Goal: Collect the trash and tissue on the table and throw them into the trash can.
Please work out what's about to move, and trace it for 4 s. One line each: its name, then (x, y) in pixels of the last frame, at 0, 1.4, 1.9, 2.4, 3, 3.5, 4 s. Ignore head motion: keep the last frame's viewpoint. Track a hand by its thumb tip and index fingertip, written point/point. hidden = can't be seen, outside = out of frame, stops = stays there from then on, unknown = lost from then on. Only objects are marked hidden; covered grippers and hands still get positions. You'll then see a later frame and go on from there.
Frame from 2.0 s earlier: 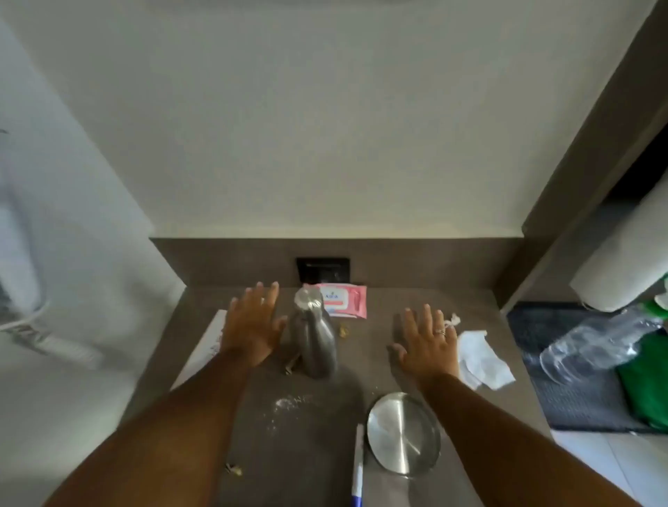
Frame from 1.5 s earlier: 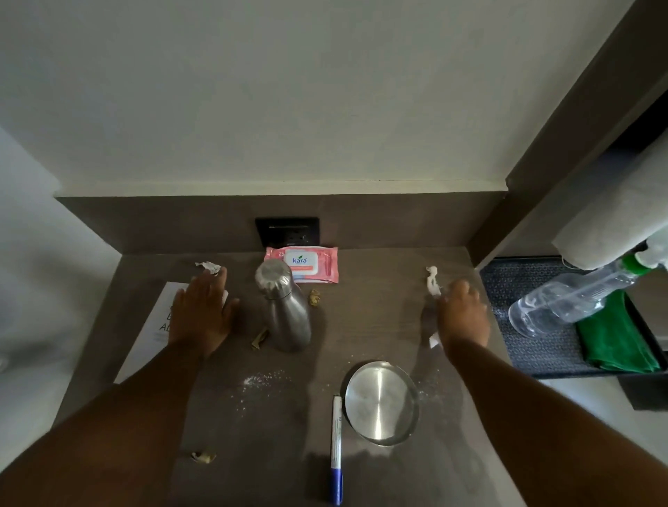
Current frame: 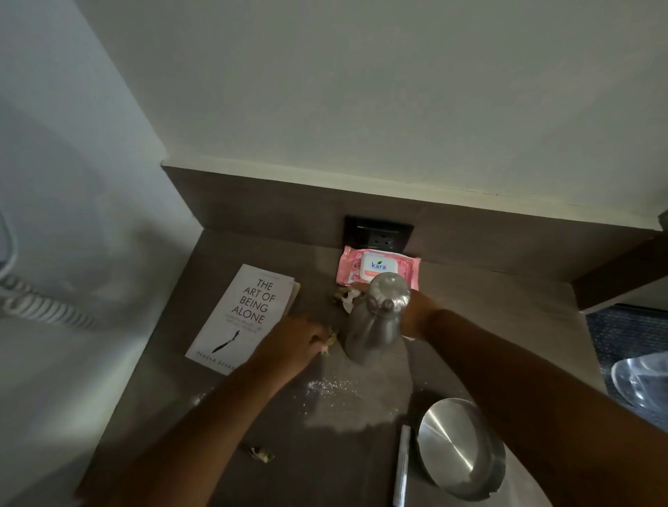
crumpled white tissue with scraps: (349, 298) hidden hidden (412, 328) outside outside outside
small brown trash scraps: (261, 454) (259, 455) (274, 450) (255, 447) outside hidden hidden
left hand: (326, 337)/(327, 341) (251, 458)/(247, 446) (272, 454)/(265, 452) (258, 438)/(258, 443) outside outside outside

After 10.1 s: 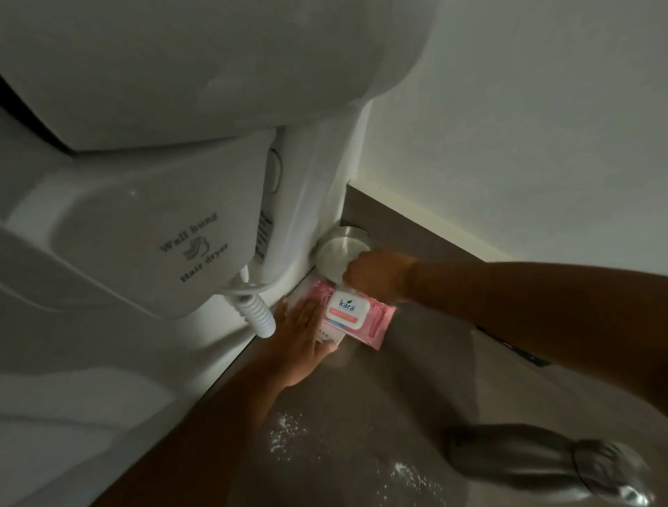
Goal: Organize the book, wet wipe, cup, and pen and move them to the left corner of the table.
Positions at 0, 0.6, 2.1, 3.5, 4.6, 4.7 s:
pink wet wipe pack: (348, 309) (348, 311) (351, 311) (329, 311) (323, 306) (323, 306)
shallow steel cup: (342, 253) (342, 267) stops
white pen with blue cap: hidden hidden (404, 322) (337, 271) stops
steel water bottle: (543, 462) (543, 462) (543, 462) (543, 462) (411, 253) (413, 254)
left hand: (333, 342)/(322, 297) (327, 347)/(315, 306) (330, 298)/(322, 280) (329, 338)/(325, 304) (424, 291)/(394, 243) (424, 291)/(395, 245)
right hand: (359, 289)/(350, 280) (409, 249)/(392, 221) (383, 319)/(383, 335) (364, 312)/(361, 309) (410, 234)/(423, 195) (412, 236)/(427, 197)

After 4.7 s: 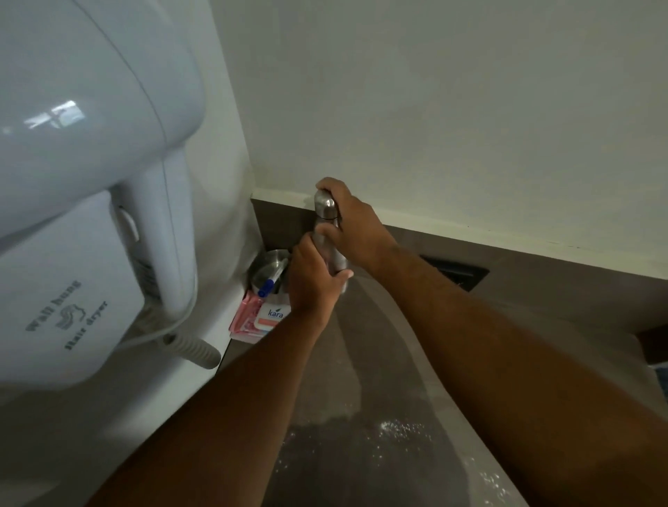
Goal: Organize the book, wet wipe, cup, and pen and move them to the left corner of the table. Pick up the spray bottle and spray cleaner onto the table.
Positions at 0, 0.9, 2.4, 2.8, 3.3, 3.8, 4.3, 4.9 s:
left hand: (352, 269)/(314, 238) (524, 401)/(504, 346) (613, 464)/(601, 409) outside/(361, 449) outside/(285, 445) outside/(293, 440) (495, 409)/(466, 354) (645, 418)/(620, 369)
right hand: (319, 227)/(319, 188) (581, 445)/(623, 420) outside outside outside outside outside outside

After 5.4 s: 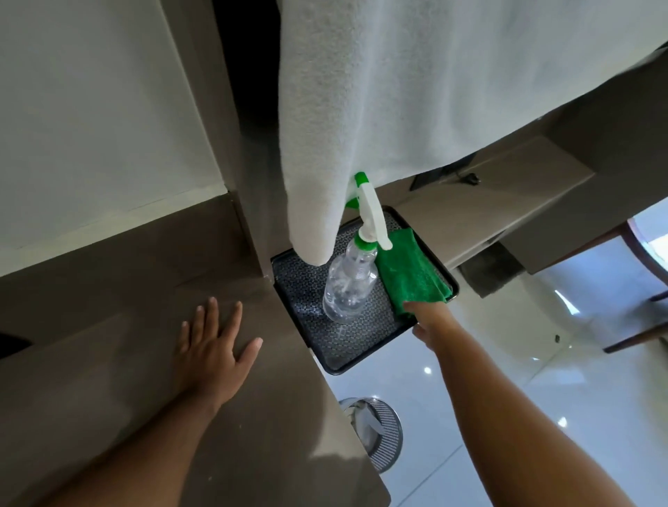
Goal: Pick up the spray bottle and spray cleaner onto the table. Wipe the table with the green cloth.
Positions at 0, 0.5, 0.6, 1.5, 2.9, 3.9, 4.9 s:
green cloth: (410, 271) (411, 264) (411, 263) (399, 270) (223, 336) outside outside
left hand: (255, 339)/(234, 305) (253, 339)/(234, 305) (253, 339)/(234, 306) (254, 338)/(233, 305) (39, 425)/(7, 405) (33, 432)/(14, 401) (33, 429)/(13, 402)
right hand: (402, 305)/(415, 308) (405, 296)/(425, 299) (407, 292)/(425, 297) (389, 273)/(391, 277) (175, 339)/(180, 301) outside/(172, 498) outside/(160, 467)

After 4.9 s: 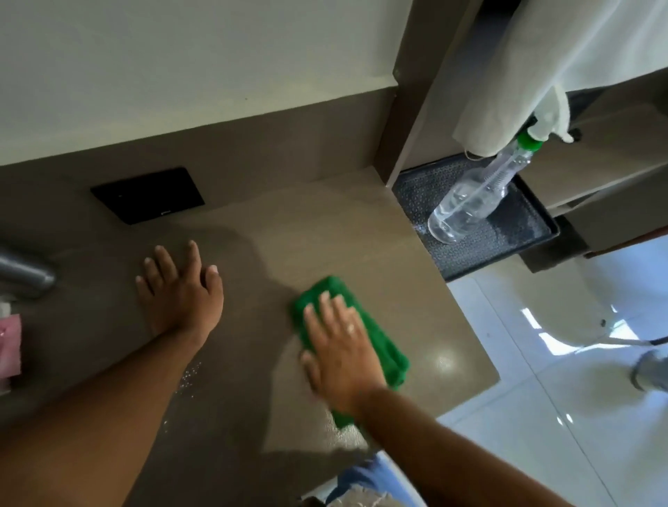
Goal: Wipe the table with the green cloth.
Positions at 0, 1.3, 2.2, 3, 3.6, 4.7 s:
green cloth: (349, 345) (292, 291) (207, 492) (143, 373) (201, 440) (76, 478)
left hand: (210, 271)/(189, 250) outside outside outside outside (80, 444)/(3, 449)
right hand: (311, 361)/(312, 318) (254, 291)/(249, 256) outside/(136, 479) (111, 412)/(91, 375) (160, 465)/(128, 451) (168, 384)/(169, 337)

